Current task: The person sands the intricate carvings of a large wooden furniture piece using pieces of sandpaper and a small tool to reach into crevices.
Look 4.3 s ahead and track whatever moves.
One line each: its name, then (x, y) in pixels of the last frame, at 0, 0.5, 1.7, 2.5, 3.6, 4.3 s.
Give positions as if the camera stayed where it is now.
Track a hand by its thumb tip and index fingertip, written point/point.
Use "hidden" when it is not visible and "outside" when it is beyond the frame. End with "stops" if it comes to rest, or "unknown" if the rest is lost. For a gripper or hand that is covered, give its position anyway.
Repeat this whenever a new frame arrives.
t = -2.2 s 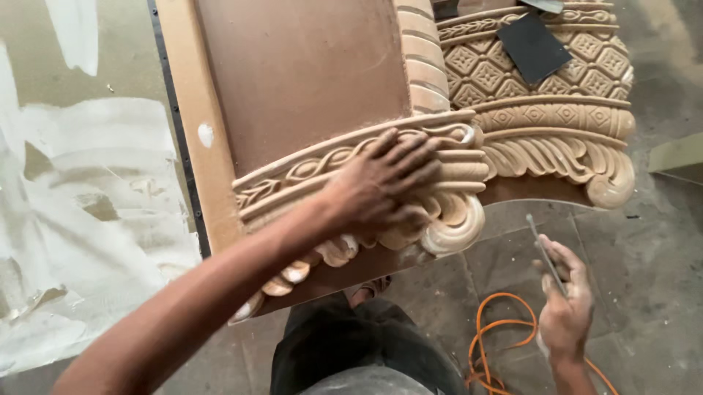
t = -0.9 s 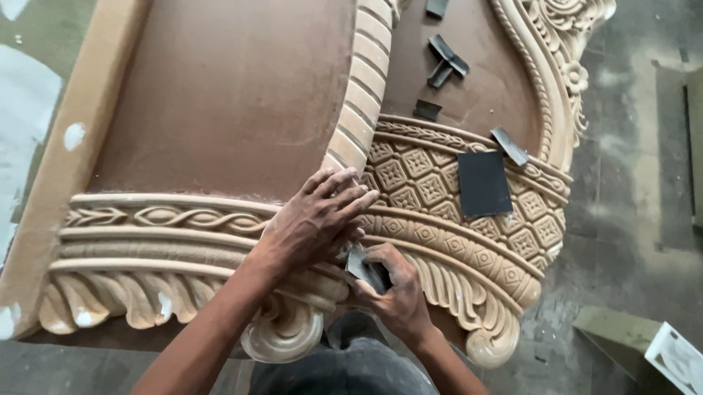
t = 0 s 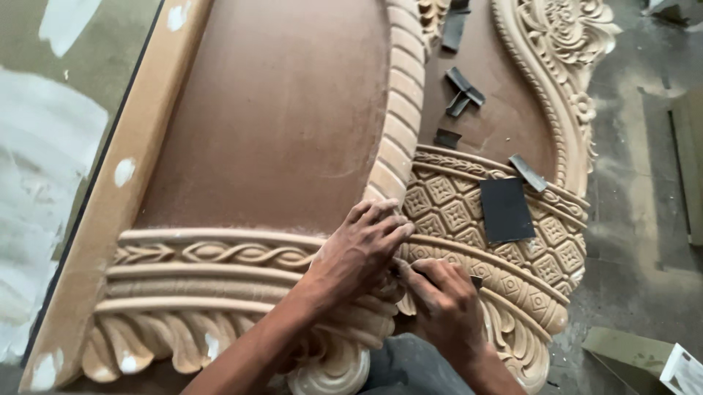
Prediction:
folded gray sandpaper piece: (423, 274) (430, 268) (389, 291) (420, 280) (393, 269) (409, 264)
left hand: (392, 250)/(409, 220) (382, 213)/(396, 191) (370, 200)/(376, 181) (365, 208)/(373, 181) (369, 212)/(377, 186) (372, 208)/(381, 184)
right hand: (406, 289)/(400, 260) (386, 305)/(401, 257) (393, 301)/(379, 282) (406, 281)/(404, 254) (396, 298)/(386, 271) (410, 269)/(393, 268)

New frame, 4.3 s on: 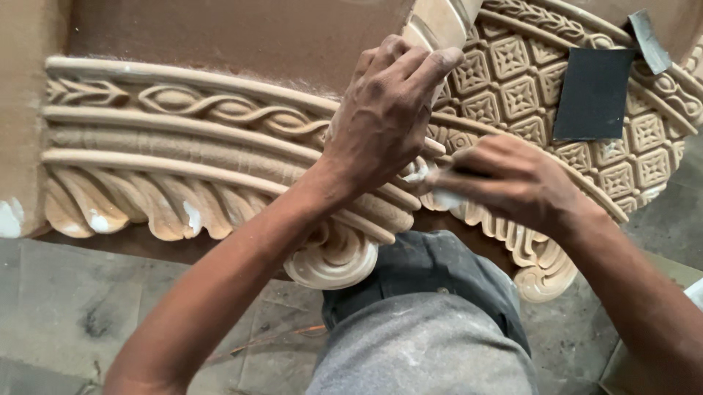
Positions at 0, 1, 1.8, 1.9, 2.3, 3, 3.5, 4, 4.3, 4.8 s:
folded gray sandpaper piece: (456, 172) (454, 183) (476, 203) (445, 185) (439, 183) (435, 225) (437, 225) (432, 196) (400, 180) (412, 192)
left hand: (429, 86)/(453, 49) (432, 93)/(463, 61) (415, 76)/(439, 53) (413, 78)/(439, 54) (419, 82)/(447, 55) (422, 67)/(446, 43) (416, 70)/(438, 55) (392, 63)/(410, 44) (288, 63)/(296, 38) (293, 79)/(297, 42)
right hand: (455, 178)/(434, 174) (445, 180)/(438, 183) (459, 190)/(456, 168) (440, 189)/(437, 161) (441, 197)/(439, 166) (447, 217)/(447, 168) (444, 228)/(433, 187) (424, 222)/(408, 193) (397, 197)/(376, 172) (401, 193)/(391, 183)

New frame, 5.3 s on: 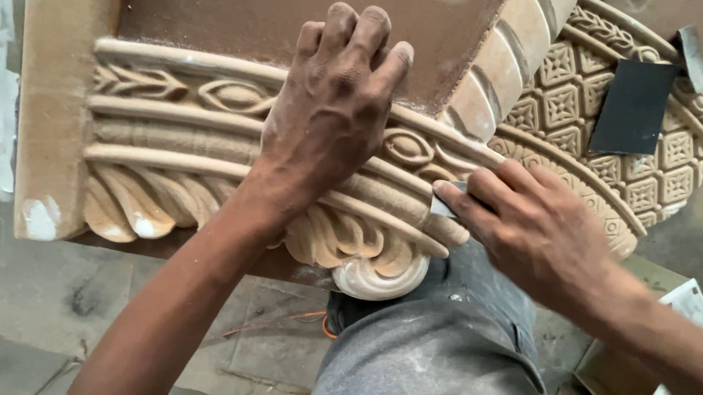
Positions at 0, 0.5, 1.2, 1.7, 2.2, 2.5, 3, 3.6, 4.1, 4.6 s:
folded gray sandpaper piece: (451, 201) (452, 185) (467, 202) (477, 213) (491, 198) (455, 194) (434, 170) (471, 152) (501, 181) (504, 167)
left hand: (379, 77)/(388, 50) (386, 70)/(394, 49) (378, 70)/(409, 20) (377, 66)/(409, 10) (390, 78)/(413, 21) (377, 79)/(403, 30) (379, 73)/(409, 30) (388, 77)/(409, 38) (379, 71)/(404, 34) (366, 70)/(404, 19)
right hand: (481, 213)/(448, 182) (510, 175)/(471, 170) (517, 120)/(442, 163) (541, 160)/(486, 176) (475, 194)/(466, 172) (446, 202)/(461, 184) (429, 180)/(444, 161) (456, 160)/(461, 134) (489, 189)/(495, 158) (497, 171)/(506, 147)

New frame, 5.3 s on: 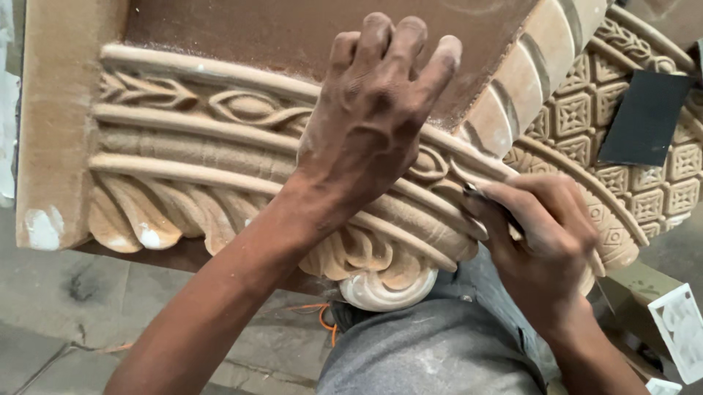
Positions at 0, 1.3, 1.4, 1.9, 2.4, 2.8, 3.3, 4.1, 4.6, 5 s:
folded gray sandpaper piece: (494, 205) (453, 174) (462, 176) (549, 151) (474, 168) (453, 184) (410, 169) (343, 148) (256, 116) (487, 150)
left hand: (395, 85)/(439, 42) (419, 99)/(453, 45) (416, 100)/(452, 45) (414, 89)/(457, 33) (413, 98)/(456, 46) (396, 78)/(439, 18) (219, 78)/(220, 46) (207, 111)/(200, 66) (207, 97)/(205, 65) (193, 91)/(196, 67)
right hand: (463, 197)/(480, 185) (466, 194)/(446, 187) (481, 193)/(459, 181) (513, 176)/(527, 150) (468, 172)/(472, 168) (436, 183)/(441, 169) (391, 193)/(410, 169) (334, 170)/(353, 145) (275, 121)/(274, 115) (479, 175)/(486, 157)

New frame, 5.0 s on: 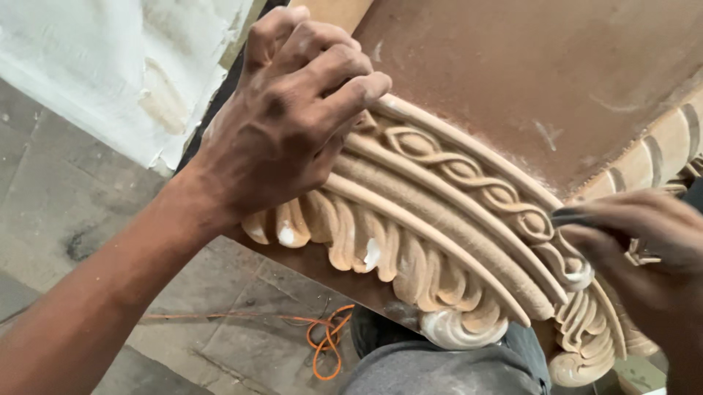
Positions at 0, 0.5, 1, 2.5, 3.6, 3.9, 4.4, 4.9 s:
folded gray sandpaper piece: (577, 218) (618, 259) (510, 209) (421, 155) (343, 142) (362, 138) (367, 154) (356, 107)
left hand: (359, 108)/(378, 92) (340, 176)/(352, 118) (348, 217)/(348, 191) (339, 193)/(334, 165) (319, 195)/(313, 185) (321, 194)/(311, 180) (319, 193)/(316, 177) (322, 206)/(322, 182)
right hand: (566, 239)/(572, 224) (611, 236)/(640, 193) (497, 207)/(497, 173) (392, 153)/(395, 134) (350, 154)/(352, 135) (345, 145)/(345, 124) (340, 132)/(358, 124) (352, 112)/(366, 96)

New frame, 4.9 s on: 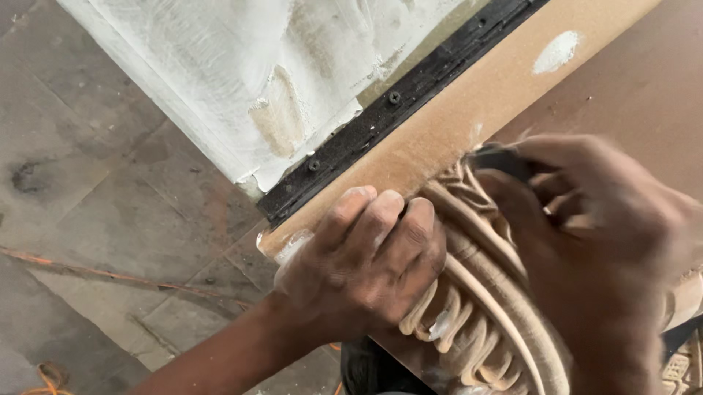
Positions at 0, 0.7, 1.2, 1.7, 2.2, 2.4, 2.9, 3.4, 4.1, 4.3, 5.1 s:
folded gray sandpaper piece: (500, 163) (519, 209) (528, 217) (516, 185) outside outside outside (683, 344) (696, 320) stops
left hand: (425, 255)/(428, 226) (426, 247)/(434, 220) (435, 241)/(433, 224) (430, 252)/(433, 220) (568, 331)/(569, 261) (594, 367)/(595, 333) (631, 389)/(688, 388) (640, 318)/(701, 309) (683, 325)/(692, 304) (682, 332)/(687, 316) outside
right hand: (495, 167)/(516, 156) (479, 204)/(508, 179) (479, 227)/(491, 192) (472, 211)/(470, 196) (542, 337)/(535, 279) (537, 379)/(531, 332) outside (615, 354)/(643, 358) outside outside (642, 394)/(645, 359)

